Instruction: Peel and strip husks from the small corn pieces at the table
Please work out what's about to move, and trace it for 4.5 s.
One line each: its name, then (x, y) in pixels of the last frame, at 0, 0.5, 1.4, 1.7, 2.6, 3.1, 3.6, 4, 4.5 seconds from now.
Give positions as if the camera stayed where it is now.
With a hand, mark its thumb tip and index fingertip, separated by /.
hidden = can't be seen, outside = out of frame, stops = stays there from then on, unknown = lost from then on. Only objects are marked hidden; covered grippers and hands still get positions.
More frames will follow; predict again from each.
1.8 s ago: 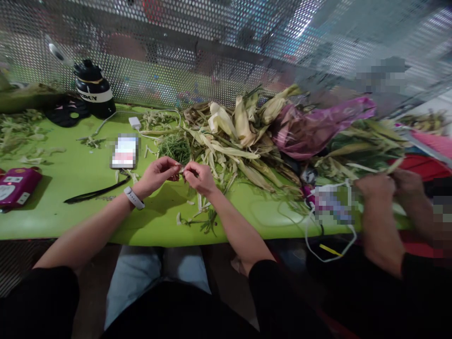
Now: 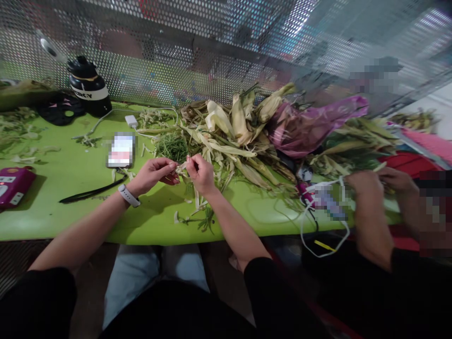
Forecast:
left hand: (177, 167)/(176, 170) (174, 162)/(169, 165) (174, 163)/(169, 166) (173, 158)/(171, 168) (175, 165)/(174, 150) (179, 175)/(180, 168) (177, 182)/(179, 180) (179, 174)/(177, 175) (180, 177)/(178, 180)
right hand: (187, 160)/(191, 168) (178, 165)/(182, 174) (176, 173)/(180, 178) (174, 171)/(177, 179) (186, 162)/(188, 162) (178, 164)/(181, 168) (176, 166)/(178, 170) (179, 162)/(185, 172) (178, 161)/(185, 171)

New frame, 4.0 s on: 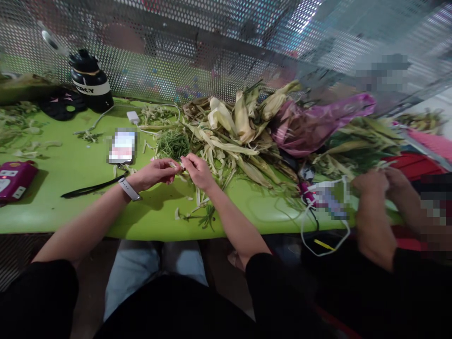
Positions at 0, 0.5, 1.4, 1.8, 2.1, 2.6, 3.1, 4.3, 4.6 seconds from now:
small pale corn husk piece: (179, 166) (180, 172) (178, 158) (176, 155) (175, 153) (173, 155) (178, 166) (177, 176) (176, 176)
left hand: (180, 171)/(179, 172) (181, 174)/(179, 177) (179, 164)/(184, 158) (177, 162)/(177, 156) (173, 158)/(173, 154) (177, 162)/(175, 158) (182, 173)/(181, 171) (183, 180)/(185, 185) (180, 175)/(179, 181)
right hand: (181, 158)/(186, 169) (180, 158)/(186, 168) (177, 166)/(179, 170) (175, 169)/(178, 174) (183, 159)/(185, 169) (179, 163)/(183, 172) (180, 162)/(187, 172) (175, 168)/(180, 179) (174, 167)/(183, 178)

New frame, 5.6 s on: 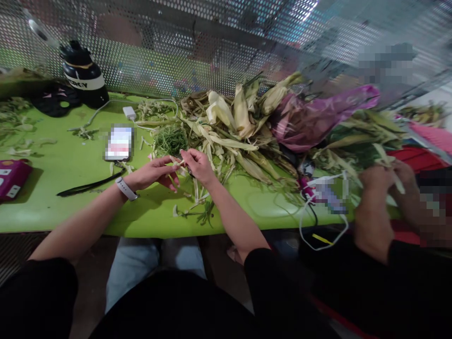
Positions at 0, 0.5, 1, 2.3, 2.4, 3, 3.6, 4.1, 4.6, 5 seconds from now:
small pale corn husk piece: (180, 165) (175, 162) (177, 176) (180, 170) (180, 169) (174, 151) (173, 154) stops
left hand: (179, 169)/(182, 167) (175, 164)/(175, 169) (180, 175)/(182, 183) (180, 167)/(179, 174) (180, 167)/(179, 173) (172, 158)/(174, 149) (169, 154)/(169, 147) (174, 157)/(179, 153) (175, 159)/(175, 156) (173, 157)/(175, 153)
right hand: (181, 151)/(187, 165) (176, 157)/(183, 168) (173, 164)/(181, 175) (178, 157)/(188, 169) (179, 156)/(189, 167) (173, 161)/(172, 169) (170, 167)/(173, 175) (177, 157)/(181, 168) (173, 163)/(176, 170) (186, 150)/(190, 165)

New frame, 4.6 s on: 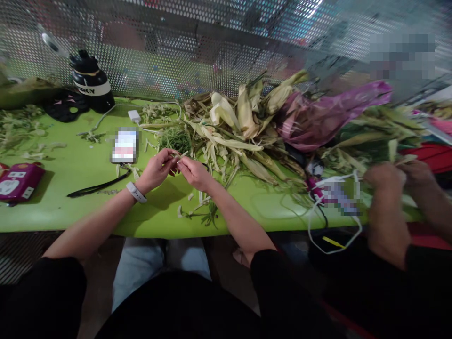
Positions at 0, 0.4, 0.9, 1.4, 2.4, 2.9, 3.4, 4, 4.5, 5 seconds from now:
small pale corn husk piece: (178, 157) (179, 157) (179, 164) (179, 166) (181, 170) (184, 160) (187, 161) (181, 154) (176, 158) (174, 155)
left hand: (179, 161)/(179, 157) (177, 159)/(179, 155) (181, 169)/(182, 166) (183, 172)/(181, 170) (183, 169)/(185, 171) (181, 162)/(184, 157) (181, 163)/(185, 160) (174, 156)/(176, 149) (174, 157)/(169, 165) (172, 156)/(167, 167)
right hand: (177, 165)/(180, 172) (189, 151)/(194, 167) (181, 161)/(188, 171) (184, 163)/(191, 173) (182, 160)/(191, 170) (189, 154)/(194, 165) (190, 152)/(195, 164) (183, 157)/(184, 160) (177, 164)/(177, 163) (177, 164)/(177, 168)

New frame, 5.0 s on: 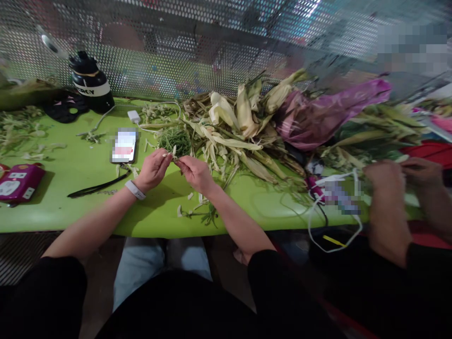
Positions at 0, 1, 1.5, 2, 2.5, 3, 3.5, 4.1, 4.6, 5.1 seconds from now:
small pale corn husk piece: (174, 155) (176, 153) (174, 151) (174, 152) (182, 177) (184, 177) (177, 161) stops
left hand: (171, 156)/(166, 167) (178, 157)/(178, 157) (173, 156)/(179, 154) (174, 155)/(174, 161) (183, 179)/(182, 185) (184, 180)/(180, 185) (182, 166)/(180, 166) (183, 173)/(179, 172) (182, 167)/(185, 162) (181, 168)/(181, 167)
right hand: (176, 164)/(176, 168) (177, 166)/(180, 162) (177, 162)/(177, 169) (182, 160)/(184, 169) (179, 161)/(186, 175) (183, 158)/(190, 171) (197, 147)/(199, 164) (181, 161)/(190, 171) (184, 155)/(190, 168) (183, 155)/(188, 169)

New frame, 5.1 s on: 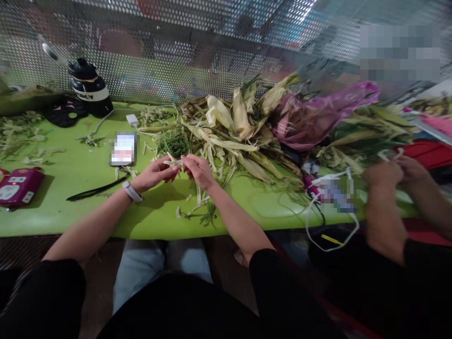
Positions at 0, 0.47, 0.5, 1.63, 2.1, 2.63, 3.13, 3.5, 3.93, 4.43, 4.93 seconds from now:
left hand: (179, 169)/(179, 169) (175, 166)/(169, 175) (175, 166)/(169, 175) (172, 157)/(171, 166) (173, 159)/(170, 165) unknown
right hand: (181, 158)/(186, 171) (179, 160)/(185, 171) (179, 160)/(185, 171) (177, 161)/(178, 170) (173, 164)/(175, 173) (179, 160)/(185, 172) (181, 158)/(184, 171) (178, 157)/(180, 166) (179, 155)/(181, 161) (181, 156)/(184, 163) (180, 155)/(181, 161)

